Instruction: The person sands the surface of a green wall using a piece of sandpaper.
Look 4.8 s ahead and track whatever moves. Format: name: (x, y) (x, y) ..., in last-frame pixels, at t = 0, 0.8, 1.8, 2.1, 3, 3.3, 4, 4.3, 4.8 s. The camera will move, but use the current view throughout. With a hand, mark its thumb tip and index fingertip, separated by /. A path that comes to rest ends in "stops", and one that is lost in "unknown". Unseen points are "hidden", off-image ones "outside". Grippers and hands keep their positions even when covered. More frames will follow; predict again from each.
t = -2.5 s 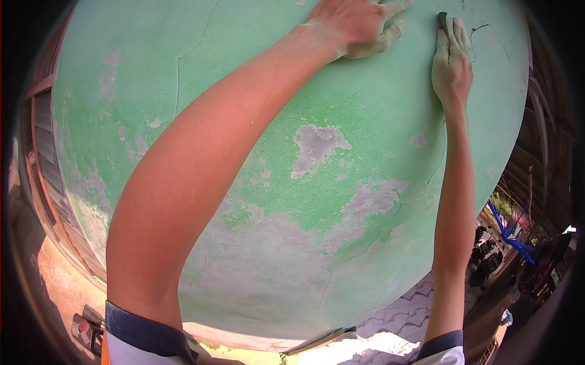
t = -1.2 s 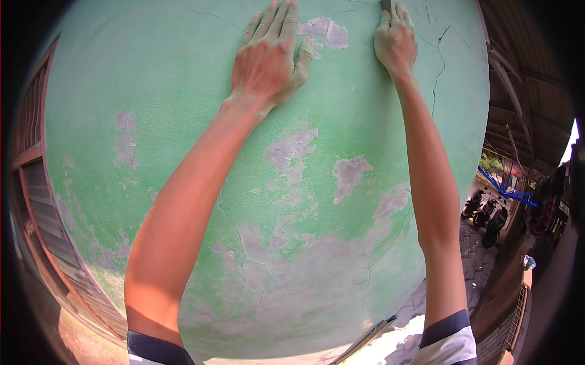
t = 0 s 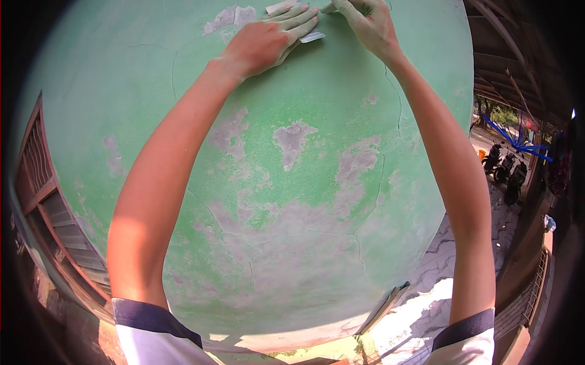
sandpaper sheet with pale printed backing: (294, 22) (353, 12) (389, 30) (385, 29) (373, 28) (324, 3) outside outside outside
folded dark sandpaper piece: (330, 8) (421, 26) hidden hidden (424, 27) (422, 26) (418, 23) (397, 6) (378, 0)
left hand: (302, 38)/(317, 16) (371, 31)/(369, 6) (393, 35)/(397, 16) (395, 35)/(396, 19) (385, 35)/(382, 21) (352, 4)/outside outside outside outside
right hand: outside/(334, 5) (415, 15)/(420, 29) (420, 14)/(425, 28) (420, 14)/(426, 29) (417, 17)/(422, 30) (416, 18)/(422, 31) (410, 11)/(410, 26) outside/(387, 10) outside/(373, 9)

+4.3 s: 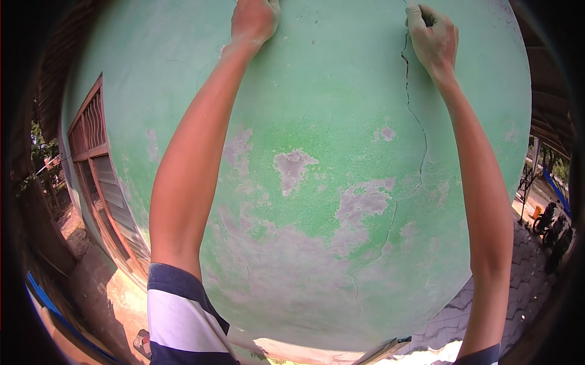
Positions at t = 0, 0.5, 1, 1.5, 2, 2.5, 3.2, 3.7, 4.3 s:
sandpaper sheet with pale printed backing: (237, 4) (228, 11) (245, 22) (227, 27) hidden hidden (230, 66) (207, 46) hidden
folded dark sandpaper piece: (426, 18) (396, 11) (400, 12) (398, 22) (395, 22) (404, 26) (390, 28) (388, 31) (376, 33)
left hand: outside (281, 2)/outside (247, 19)/(253, 9) (228, 30)/(233, 16) (222, 4)/(225, 0) (227, 9)/(228, 11) (235, 70)/(239, 55) (218, 58)/(222, 46) (233, 9)/(233, 8)
right hand: (412, 5)/(415, 24) (386, 6)/(392, 23) (385, 1)/(394, 22) (377, 11)/(385, 17) (376, 7)/(387, 17) (385, 15)/(394, 24) (381, 20)/(392, 38) (381, 19)/(390, 40) (378, 19)/(382, 39)

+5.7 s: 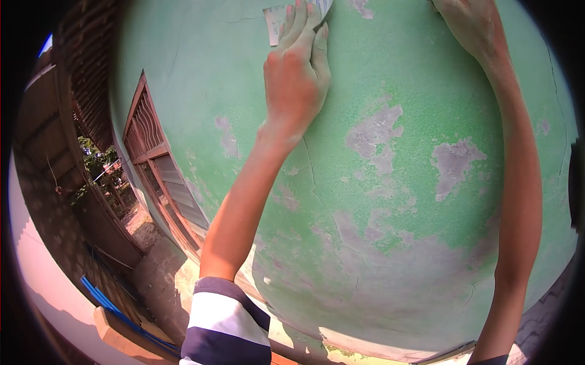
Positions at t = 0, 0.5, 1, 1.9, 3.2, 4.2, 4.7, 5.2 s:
sandpaper sheet with pale printed backing: (295, 18) (270, 23) (284, 41) (255, 78) (215, 26) hidden hidden hidden
folded dark sandpaper piece: hidden (435, 0) hidden hidden hidden hidden (238, 4) hidden
left hand: (316, 36)/(313, 25) (295, 32)/(294, 19) (304, 39)/(300, 20) (261, 73)/(263, 73) (235, 37)/(235, 20) (196, 61)/(187, 42) (185, 70)/(177, 50) (183, 72)/(175, 54)
right hand: outside outside outside outside outside (227, 32)/(223, 11) (234, 7)/outside (176, 18)/(173, 12)

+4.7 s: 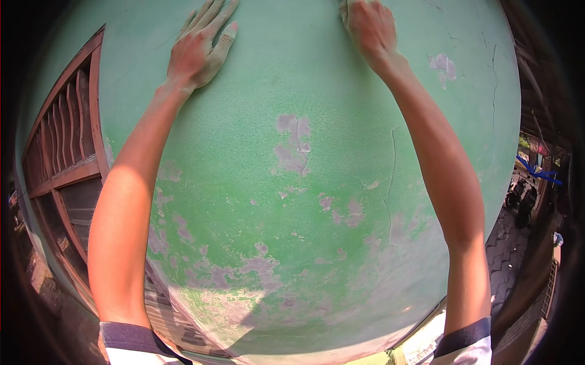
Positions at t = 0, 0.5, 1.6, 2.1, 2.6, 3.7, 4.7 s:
folded dark sandpaper piece: (344, 9) hidden (319, 17) (318, 31) (312, 29) (398, 1) (419, 23)
left hand: (228, 33)/(229, 2) (227, 34)/(224, 5) (223, 35)/(221, 8) (221, 40)/(221, 12) (217, 38)/(219, 14) (221, 41)/(223, 15) (214, 48)/(219, 22)
right hand: (344, 10)/(346, 4) outside (312, 31)/(306, 9) (301, 36)/(309, 16) (293, 31)/(299, 8) outside (397, 19)/(399, 11)

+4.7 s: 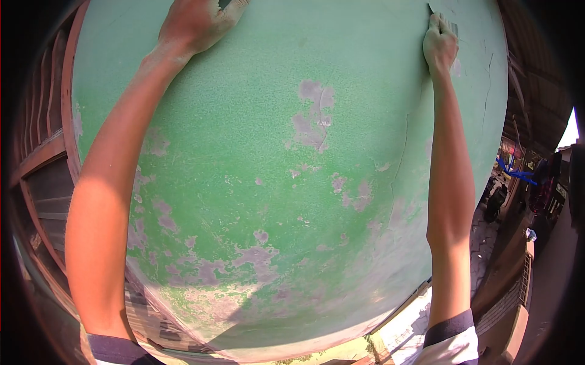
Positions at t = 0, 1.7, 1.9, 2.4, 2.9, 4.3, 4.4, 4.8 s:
folded dark sandpaper piece: (441, 22) hidden hidden hidden outside outside hidden hidden
left hand: outside outside outside outside (170, 10)/outside (99, 31)/(93, 13) (94, 41)/(86, 23) (73, 63)/(66, 46)
right hand: (422, 13)/(422, 6) outside outside outside outside outside outside outside

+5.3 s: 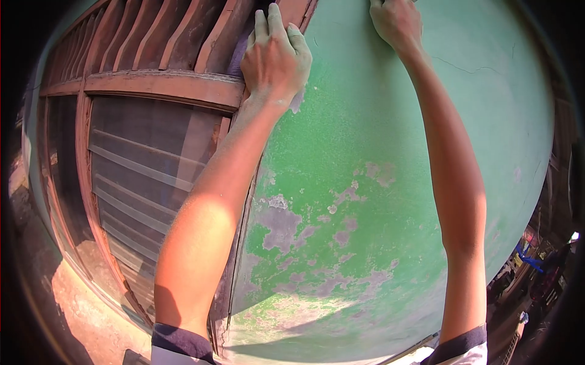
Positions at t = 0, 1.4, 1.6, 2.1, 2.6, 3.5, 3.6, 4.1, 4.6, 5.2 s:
sandpaper sheet with pale printed backing: hidden hidden hidden (312, 143) (292, 229) (313, 196) (299, 244) (331, 249) (347, 262) (367, 236)
folded dark sandpaper piece: hidden hidden hidden (384, 257) (352, 297) (344, 354) (343, 353) (399, 302) (400, 297) (402, 302)
left hand: (293, 25)/(270, 7) (325, 87)/(337, 41) (328, 77)/(344, 47) (316, 172)/(333, 145) (291, 247)/(302, 225) (317, 227)/(322, 202) (305, 262)/(307, 243) (335, 261)/(338, 242) (355, 272)/(350, 254) (370, 255)/(369, 235)
right hand: outside (332, 71)/(325, 64) (345, 74)/(335, 63) (389, 252)/(371, 260) (364, 292)/(346, 301) (352, 348)/(340, 355) (352, 347)/(341, 353) (405, 300)/(393, 305) (403, 292)/(395, 300) (403, 297)/(395, 305)

